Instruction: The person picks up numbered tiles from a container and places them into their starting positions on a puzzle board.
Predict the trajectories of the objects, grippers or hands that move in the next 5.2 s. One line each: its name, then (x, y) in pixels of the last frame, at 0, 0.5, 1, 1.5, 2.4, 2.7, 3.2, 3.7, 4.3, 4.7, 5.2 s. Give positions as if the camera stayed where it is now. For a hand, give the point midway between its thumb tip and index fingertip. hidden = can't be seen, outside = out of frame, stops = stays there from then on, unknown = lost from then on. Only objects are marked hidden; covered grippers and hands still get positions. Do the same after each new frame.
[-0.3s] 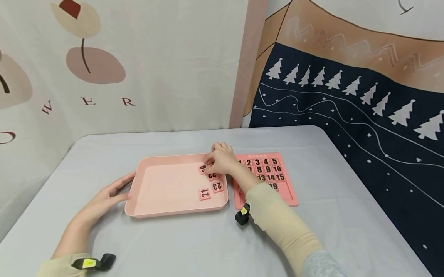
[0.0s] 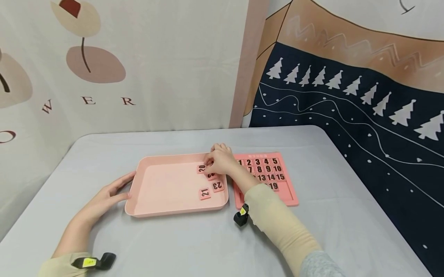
pink number tile 20: (202, 168) (202, 165) (217, 161) (253, 167) (284, 185) stops
right hand: (199, 169) (197, 168) (213, 165) (248, 173) (281, 191) (280, 192) (279, 188) (243, 180) (201, 191) (200, 195) (203, 191)

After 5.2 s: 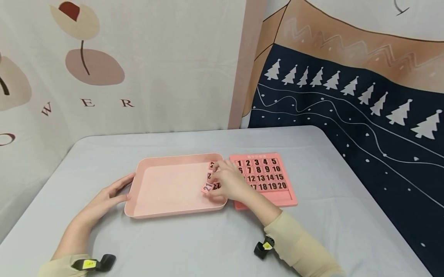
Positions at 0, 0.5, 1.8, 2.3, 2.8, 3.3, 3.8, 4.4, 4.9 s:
pink number tile 21: (207, 189) (233, 184) (247, 197) stops
right hand: (202, 191) (228, 189) (243, 204) (241, 204) (242, 196) (217, 172) (206, 174) stops

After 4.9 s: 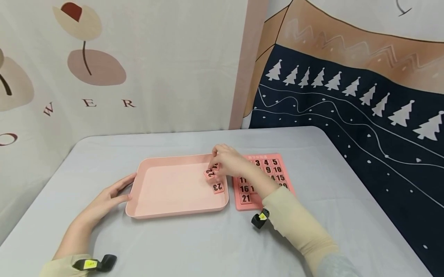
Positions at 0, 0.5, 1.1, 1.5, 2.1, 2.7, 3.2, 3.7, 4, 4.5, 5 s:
pink number tile 22: (210, 174) (227, 173) (252, 185) (258, 195) (258, 197) stops
right hand: (205, 175) (223, 178) (248, 191) (254, 202) (253, 204) (253, 200) (220, 179) (209, 184) (209, 189) stops

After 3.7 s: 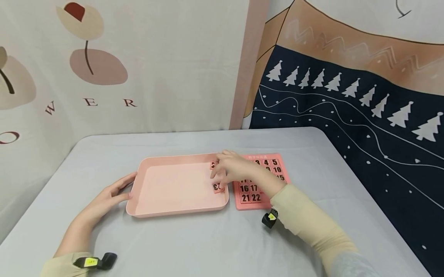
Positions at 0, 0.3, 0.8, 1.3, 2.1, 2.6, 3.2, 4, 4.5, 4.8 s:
pink number tile 23: (218, 187) (218, 187) (218, 187) (216, 185) (216, 179) (238, 179) (266, 188) (266, 196) stops
right hand: (209, 183) (209, 188) (210, 191) (209, 190) (207, 183) (229, 183) (256, 193) (262, 199) stops

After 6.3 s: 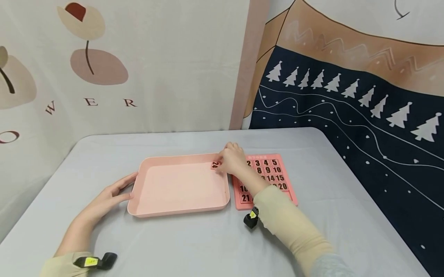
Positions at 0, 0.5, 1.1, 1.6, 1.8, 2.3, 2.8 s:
pink number tile 24: (215, 165) (214, 167) (235, 170) (262, 184) (269, 191) (277, 195) (277, 196)
right hand: (210, 166) (208, 169) (229, 171) (256, 185) (262, 190) (271, 196) (269, 194)

